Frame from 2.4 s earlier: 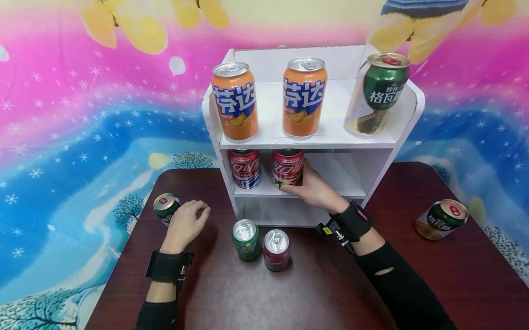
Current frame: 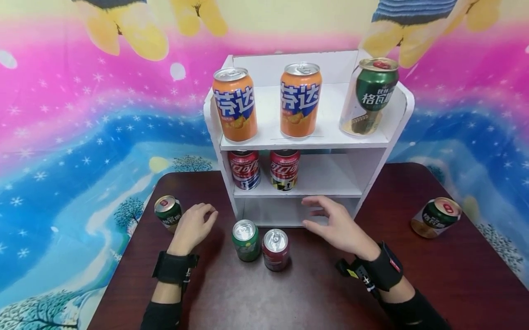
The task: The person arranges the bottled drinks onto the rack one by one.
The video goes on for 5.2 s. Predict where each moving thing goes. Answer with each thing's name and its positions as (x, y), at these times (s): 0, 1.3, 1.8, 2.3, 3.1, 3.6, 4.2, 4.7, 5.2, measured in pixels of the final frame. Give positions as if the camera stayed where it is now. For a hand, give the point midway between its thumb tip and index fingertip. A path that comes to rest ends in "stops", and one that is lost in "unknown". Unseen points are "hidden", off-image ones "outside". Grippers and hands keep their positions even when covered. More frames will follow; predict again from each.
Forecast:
red Coca-Cola can: (276, 249) (277, 248) (278, 249) (297, 234) (325, 206) (338, 182) (333, 173) (331, 168) (331, 168)
left hand: (220, 214) (220, 215) (220, 218) (221, 224) stops
right hand: (306, 212) (273, 247) (273, 250) (292, 234) (321, 201) (338, 172) (334, 157) (333, 152) (330, 164)

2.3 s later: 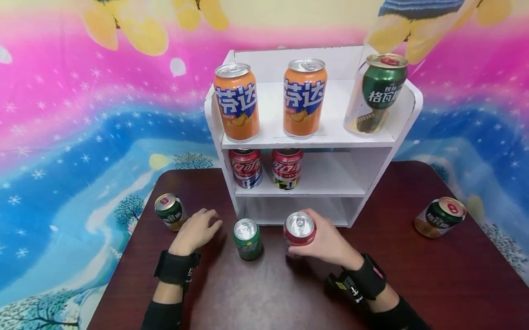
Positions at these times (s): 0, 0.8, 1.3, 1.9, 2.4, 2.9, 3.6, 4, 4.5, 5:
red Coca-Cola can: (299, 234) (328, 206) (342, 182) (336, 172) (335, 167) stops
left hand: (222, 222) (224, 222) (224, 223) (225, 223) (225, 223) (226, 223) (226, 224) (226, 223) (230, 213) (228, 214)
right hand: (294, 234) (324, 201) (341, 172) (338, 156) (336, 151) (333, 163) (332, 170) stops

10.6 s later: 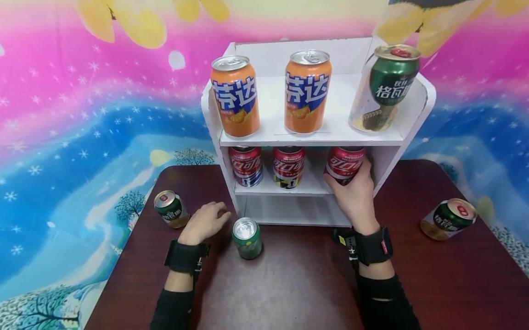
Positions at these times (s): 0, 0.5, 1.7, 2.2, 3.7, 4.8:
green Sprite can: (247, 238) (247, 238) (247, 238) (247, 238) (249, 235) (273, 210)
right hand: (345, 164) (347, 163) (342, 193) (260, 236) (245, 236) (269, 201)

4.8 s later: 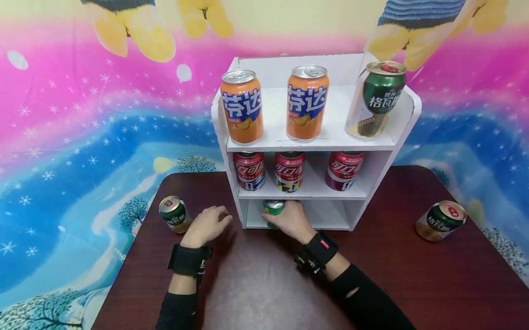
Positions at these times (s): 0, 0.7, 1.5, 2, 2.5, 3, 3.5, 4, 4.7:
green Sprite can: (274, 213) (267, 209) (263, 208) stops

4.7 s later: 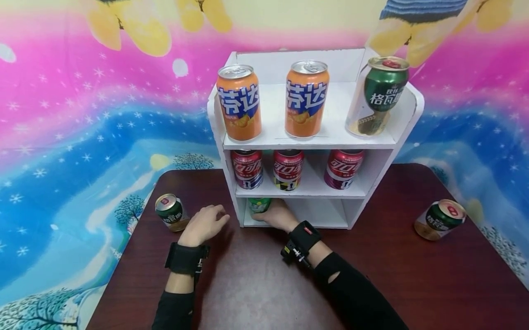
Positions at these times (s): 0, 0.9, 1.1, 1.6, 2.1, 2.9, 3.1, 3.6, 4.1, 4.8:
right hand: (260, 205) (258, 202) (259, 205) (257, 206) (256, 206) (256, 206) (257, 205) (278, 212) (320, 225) (364, 234)

